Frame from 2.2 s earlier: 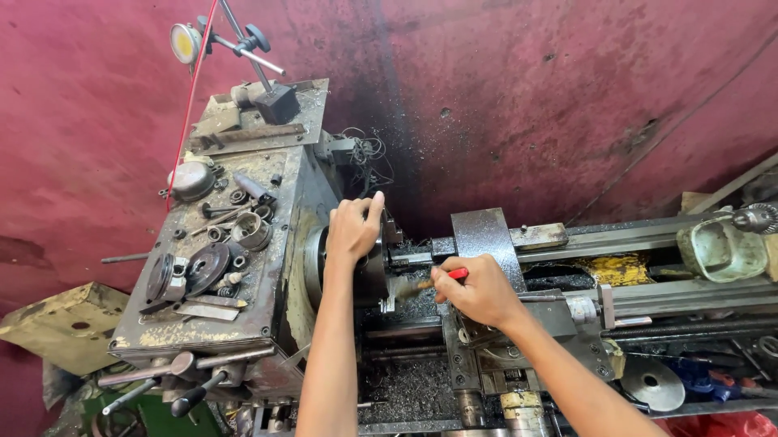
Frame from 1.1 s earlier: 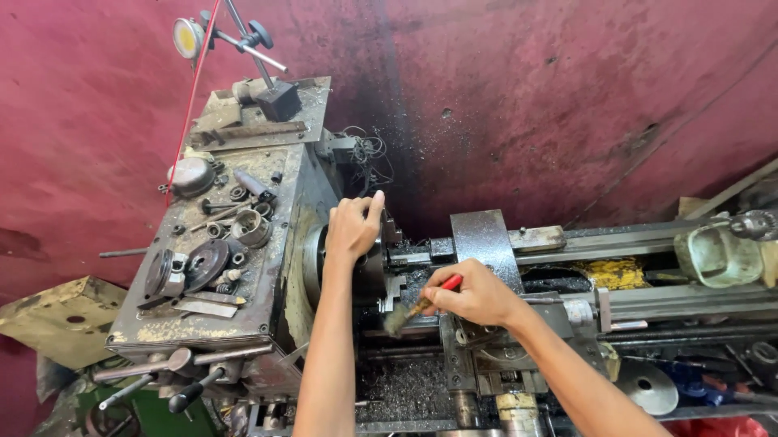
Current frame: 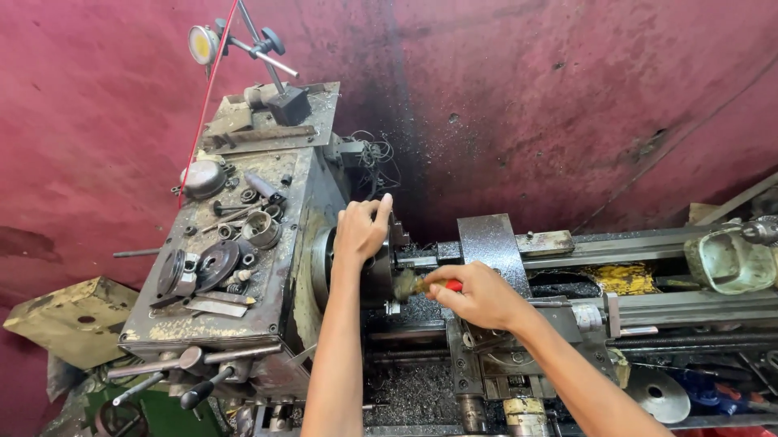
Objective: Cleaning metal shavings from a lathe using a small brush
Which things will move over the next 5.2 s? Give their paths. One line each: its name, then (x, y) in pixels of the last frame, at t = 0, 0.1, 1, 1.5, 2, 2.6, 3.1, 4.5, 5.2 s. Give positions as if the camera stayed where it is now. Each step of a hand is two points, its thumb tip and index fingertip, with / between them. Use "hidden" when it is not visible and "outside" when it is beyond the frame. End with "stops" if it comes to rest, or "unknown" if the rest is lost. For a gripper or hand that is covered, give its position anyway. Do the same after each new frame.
right hand: (431, 292)/(421, 288) (436, 298)/(423, 297) (433, 291)/(424, 299) (427, 282)/(423, 278) (432, 277)/(430, 279) (440, 280)/(431, 287) (440, 283)/(430, 297) (434, 275)/(431, 281) (429, 279)/(423, 273)

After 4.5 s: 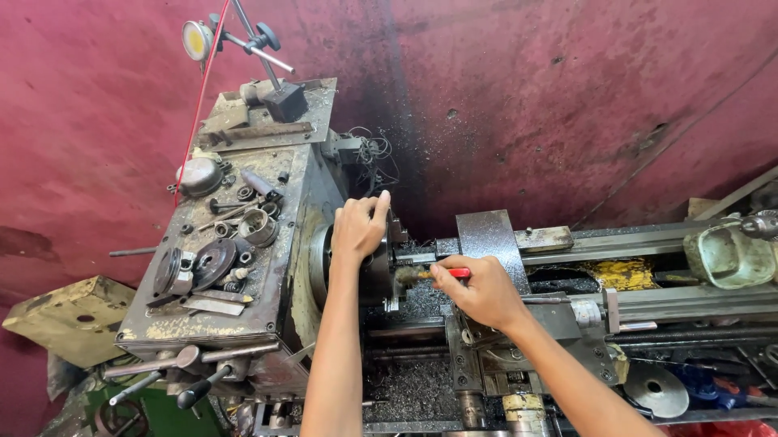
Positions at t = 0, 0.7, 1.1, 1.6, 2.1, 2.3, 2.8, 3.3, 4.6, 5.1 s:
small brush with red handle: (430, 274) (425, 267) (433, 291) (426, 298) (424, 273) (426, 290) (422, 275) (431, 275) (432, 283) (427, 295)
right hand: (433, 271)/(430, 278) (428, 276)/(422, 270) (438, 285)/(435, 297) (431, 297)/(426, 302) (429, 280)/(421, 274) (431, 299)/(423, 297) (428, 282)/(419, 279) (434, 277)/(428, 277) (438, 281)/(425, 285) (432, 295)/(425, 302)

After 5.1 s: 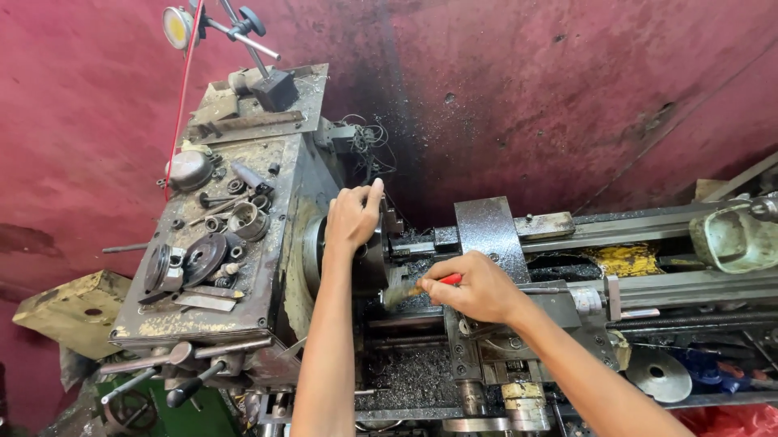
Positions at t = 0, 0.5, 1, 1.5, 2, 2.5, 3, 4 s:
small brush with red handle: (421, 288) (417, 267) (426, 255) (413, 283) (411, 266) (415, 257) (418, 259) (425, 276)
right hand: (426, 288)/(419, 294) (422, 272)/(415, 268) (430, 250)/(424, 254) (418, 291)/(412, 298) (409, 272)/(408, 271) (415, 264)/(415, 268) (417, 263)/(418, 270) (426, 266)/(432, 283)

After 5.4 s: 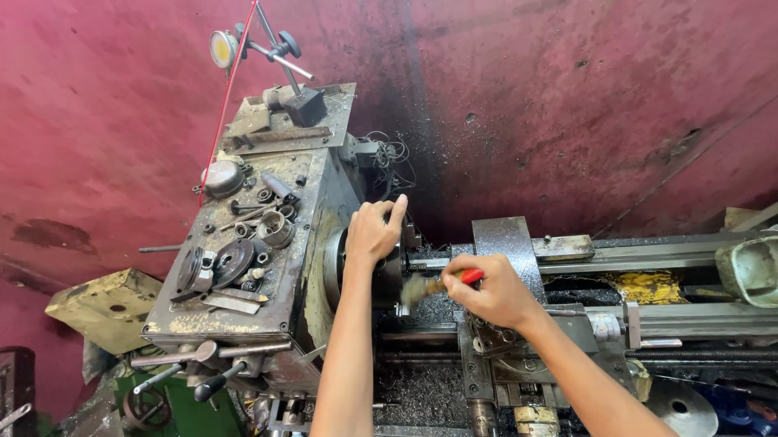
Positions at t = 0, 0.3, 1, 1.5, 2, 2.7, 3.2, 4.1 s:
small brush with red handle: (440, 284) (433, 280) (431, 297) (432, 287) (434, 272) (433, 273) (441, 270) (431, 274)
right hand: (443, 281)/(441, 284) (435, 285)/(430, 282) (439, 292)/(432, 291) (437, 286)/(430, 285) (438, 277)/(432, 273) (438, 277)/(433, 271) (447, 276)/(441, 272) (433, 283)/(430, 273)

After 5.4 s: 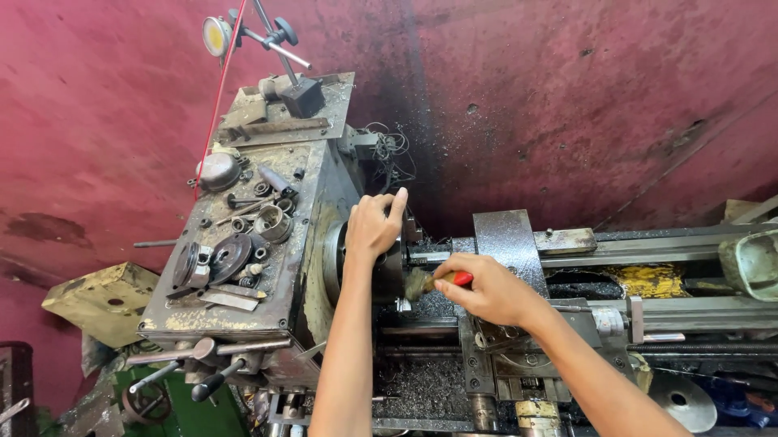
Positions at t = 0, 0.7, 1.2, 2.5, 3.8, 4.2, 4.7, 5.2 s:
small brush with red handle: (435, 283) (435, 298) (435, 283) (438, 292) (445, 270) (442, 283) (445, 285) (435, 294)
right hand: (442, 284)/(434, 281) (441, 295)/(431, 298) (439, 286)/(432, 283) (445, 290)/(437, 291) (450, 267)/(451, 278) (443, 280)/(446, 289) (445, 283)/(441, 286) (441, 293)/(435, 291)

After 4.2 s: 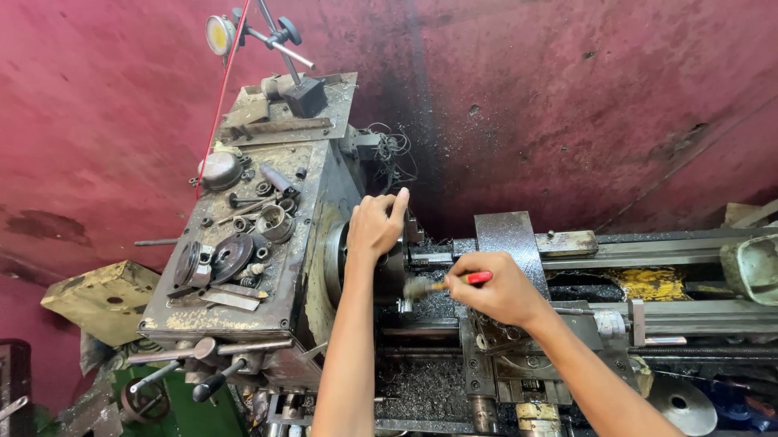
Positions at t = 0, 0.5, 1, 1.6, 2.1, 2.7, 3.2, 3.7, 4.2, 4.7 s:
small brush with red handle: (445, 284) (448, 286) (438, 295) (442, 263) (443, 302) (444, 302) (439, 295) (438, 285) (439, 268) (444, 271)
right hand: (446, 281)/(449, 290) (448, 283)/(444, 286) (443, 294)/(438, 291) (448, 269)/(443, 259) (448, 299)/(444, 300) (447, 297)/(446, 302) (443, 290)/(441, 294) (445, 290)/(437, 288) (442, 279)/(436, 269) (445, 271)/(446, 275)

